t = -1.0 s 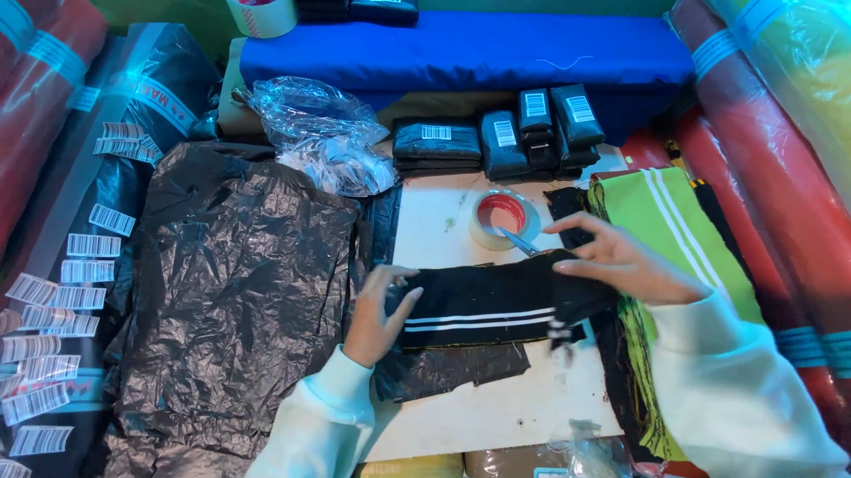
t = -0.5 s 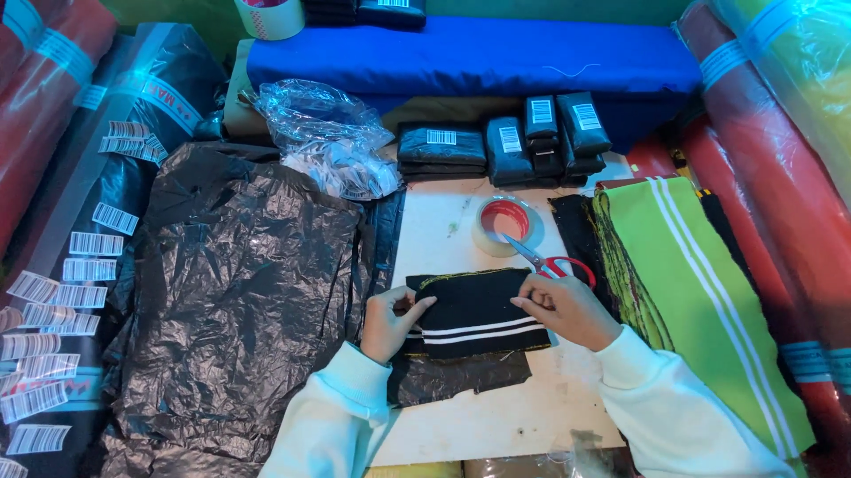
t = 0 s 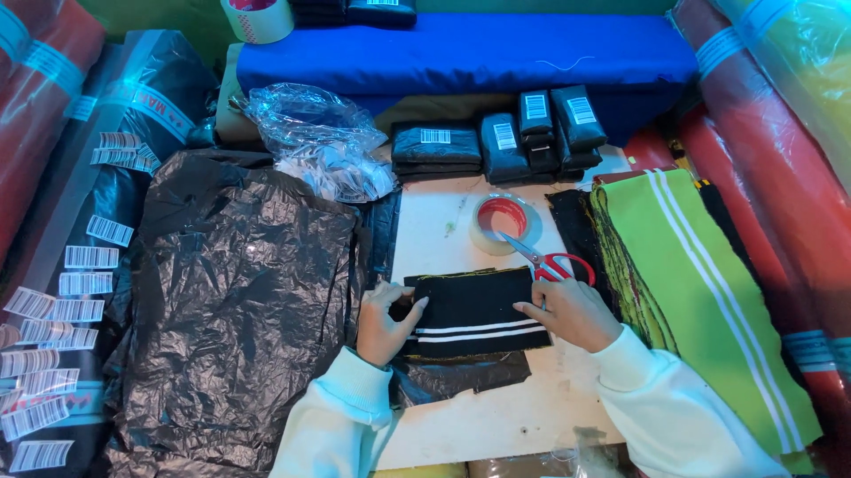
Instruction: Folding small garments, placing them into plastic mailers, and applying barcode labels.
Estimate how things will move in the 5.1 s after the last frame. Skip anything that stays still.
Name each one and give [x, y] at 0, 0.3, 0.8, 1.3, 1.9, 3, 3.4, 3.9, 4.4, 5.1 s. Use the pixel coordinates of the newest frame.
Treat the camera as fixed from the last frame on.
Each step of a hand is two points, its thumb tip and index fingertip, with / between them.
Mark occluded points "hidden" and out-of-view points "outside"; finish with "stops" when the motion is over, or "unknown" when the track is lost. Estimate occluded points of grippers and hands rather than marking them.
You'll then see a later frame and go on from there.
black fabric with white stripes: [473, 313] [470, 311] [473, 313] [472, 313] [455, 313] [443, 316] [451, 315] [458, 318] [455, 332] [459, 324]
left hand: [420, 296]/[418, 296] [409, 290]/[403, 274] [420, 305]/[409, 275] [443, 325]/[449, 323] [449, 322]/[459, 311] [413, 309]/[408, 281] [431, 313]/[418, 309] [441, 315]/[446, 307] [423, 308]/[429, 315] [438, 326]/[442, 312]
right hand: [522, 302]/[540, 312] [527, 300]/[539, 307] [535, 309]/[527, 293] [522, 311]/[529, 307] [509, 325]/[496, 299] [471, 331]/[466, 299] [471, 329]/[479, 307] [475, 322]/[465, 296] [485, 319]/[473, 318] [475, 330]/[476, 314]

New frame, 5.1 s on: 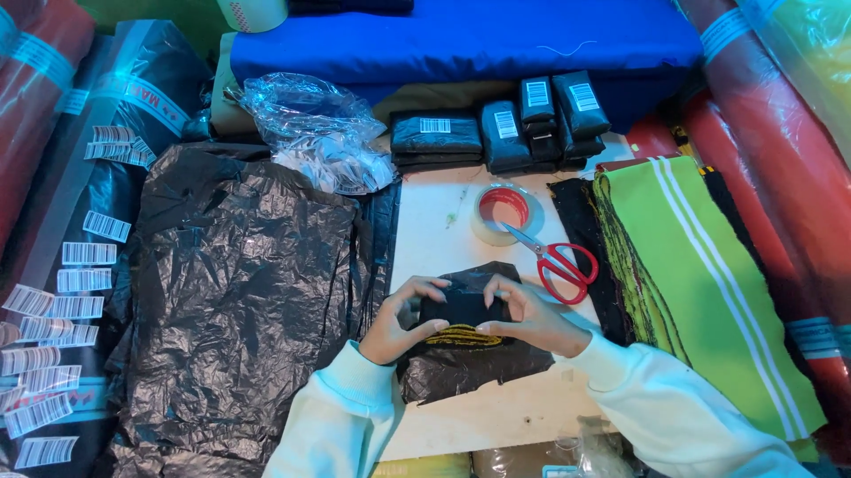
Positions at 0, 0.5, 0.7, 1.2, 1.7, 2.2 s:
left hand: [442, 319]/[446, 304] [424, 309]/[435, 299] [431, 314]/[440, 314] [448, 319]/[449, 318] [420, 325]/[412, 305] [445, 339]/[421, 302]
right hand: [479, 322]/[479, 305] [495, 296]/[505, 305] [491, 298]/[512, 310] [453, 344]/[472, 324] [473, 338]/[475, 320] [479, 336]/[496, 322]

